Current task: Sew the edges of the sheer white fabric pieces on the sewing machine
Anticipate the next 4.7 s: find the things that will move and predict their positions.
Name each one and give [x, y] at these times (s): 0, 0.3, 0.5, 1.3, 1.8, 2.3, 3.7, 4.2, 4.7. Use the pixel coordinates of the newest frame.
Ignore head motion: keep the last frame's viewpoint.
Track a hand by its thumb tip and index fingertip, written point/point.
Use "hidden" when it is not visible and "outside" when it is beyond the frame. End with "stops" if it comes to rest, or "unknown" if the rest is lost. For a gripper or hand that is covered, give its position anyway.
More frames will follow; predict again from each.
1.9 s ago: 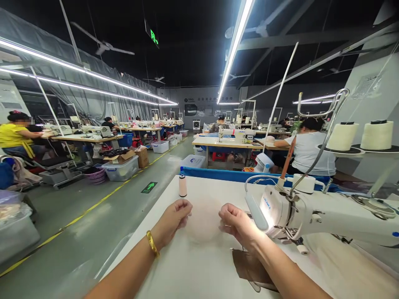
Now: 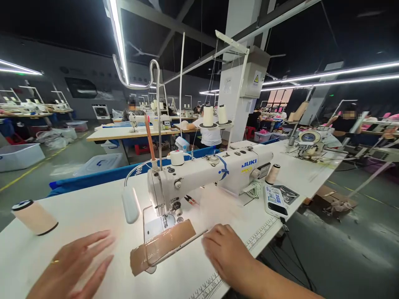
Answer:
sheer white fabric piece: [215, 218] [202, 225] [192, 231] [187, 262] [161, 278] [173, 273] hidden hidden [169, 273]
right hand: [207, 251]/[203, 251] [196, 265]/[188, 253] [188, 282]/[184, 260] [198, 237]/[198, 244] [184, 266]/[173, 267] [200, 269]/[188, 273] unknown

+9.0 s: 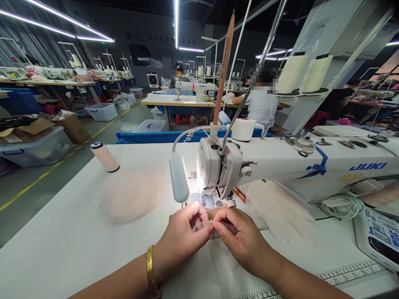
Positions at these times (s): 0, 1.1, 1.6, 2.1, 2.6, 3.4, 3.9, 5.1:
sheer white fabric piece: [212, 253] [212, 253] [212, 253] [212, 253] [213, 254] [212, 270] [210, 244] [210, 229]
left hand: [217, 227]/[204, 228] [215, 224]/[206, 227] [215, 222]/[204, 232] [215, 225]/[207, 234] [216, 222]/[216, 233] [225, 244]/[211, 256] [201, 219]/[202, 223] [201, 223]/[204, 223]
right hand: [216, 221]/[217, 231] [216, 221]/[217, 230] [216, 221]/[213, 223] [213, 222]/[214, 225] [216, 220]/[218, 229] [223, 237]/[226, 248] [214, 215]/[212, 220] [217, 210]/[206, 211]

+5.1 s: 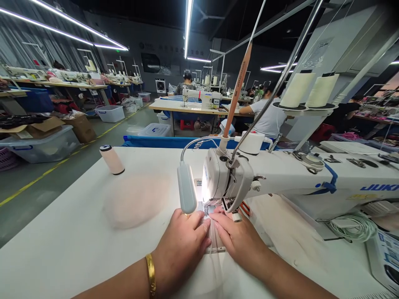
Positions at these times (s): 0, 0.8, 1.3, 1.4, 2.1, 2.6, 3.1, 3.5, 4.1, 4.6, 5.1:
sheer white fabric piece: [213, 241] [211, 232] [212, 217] [213, 218] [212, 235] [211, 230] [208, 220] [208, 228] [210, 234] [210, 230] [209, 226]
left hand: [203, 234]/[207, 234] [198, 229]/[199, 239] [201, 225]/[203, 231] [204, 225]/[202, 234] [207, 246]/[215, 260] [205, 230]/[210, 240] [213, 217]/[204, 234] [209, 230]/[215, 239] [201, 236]/[206, 248] [199, 234]/[208, 243] unknown
right hand: [221, 221]/[209, 221] [222, 234]/[217, 243] [226, 218]/[218, 222] [226, 218]/[218, 223] [220, 244]/[227, 257] [219, 234]/[220, 242] [222, 219]/[214, 227] [225, 232]/[215, 241] [225, 239]/[213, 247] [225, 234]/[212, 241] [226, 232]/[211, 235]

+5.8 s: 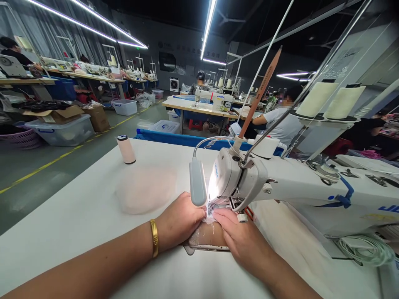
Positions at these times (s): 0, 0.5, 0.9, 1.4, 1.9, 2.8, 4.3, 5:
sheer white fabric piece: [209, 216] [210, 228] [213, 236] [212, 233] [211, 228] [210, 224] [191, 233] [185, 265]
left hand: [204, 215]/[203, 222] [202, 234]/[196, 240] [205, 234]/[201, 242] [203, 226]/[205, 234] [204, 230]/[203, 243] [191, 235]/[199, 240] [195, 225]/[188, 227] [188, 240]/[190, 238]
right hand: [229, 229]/[212, 215] [221, 238]/[207, 235] [226, 240]/[214, 243] [228, 234]/[214, 235] [228, 237]/[213, 238] [228, 233]/[212, 235] unknown

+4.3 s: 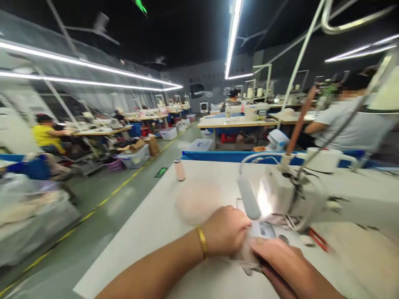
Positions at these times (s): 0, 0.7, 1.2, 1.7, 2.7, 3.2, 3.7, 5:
sheer white fabric piece: [246, 248] [246, 279] [267, 275] [272, 275] [276, 278] stops
left hand: [249, 241]/[243, 241] [245, 254]/[247, 252] [265, 248]/[256, 245] [272, 246]/[260, 256] [273, 255]/[267, 250] [274, 251]/[271, 255] [274, 246]/[274, 259] [275, 245]/[274, 259]

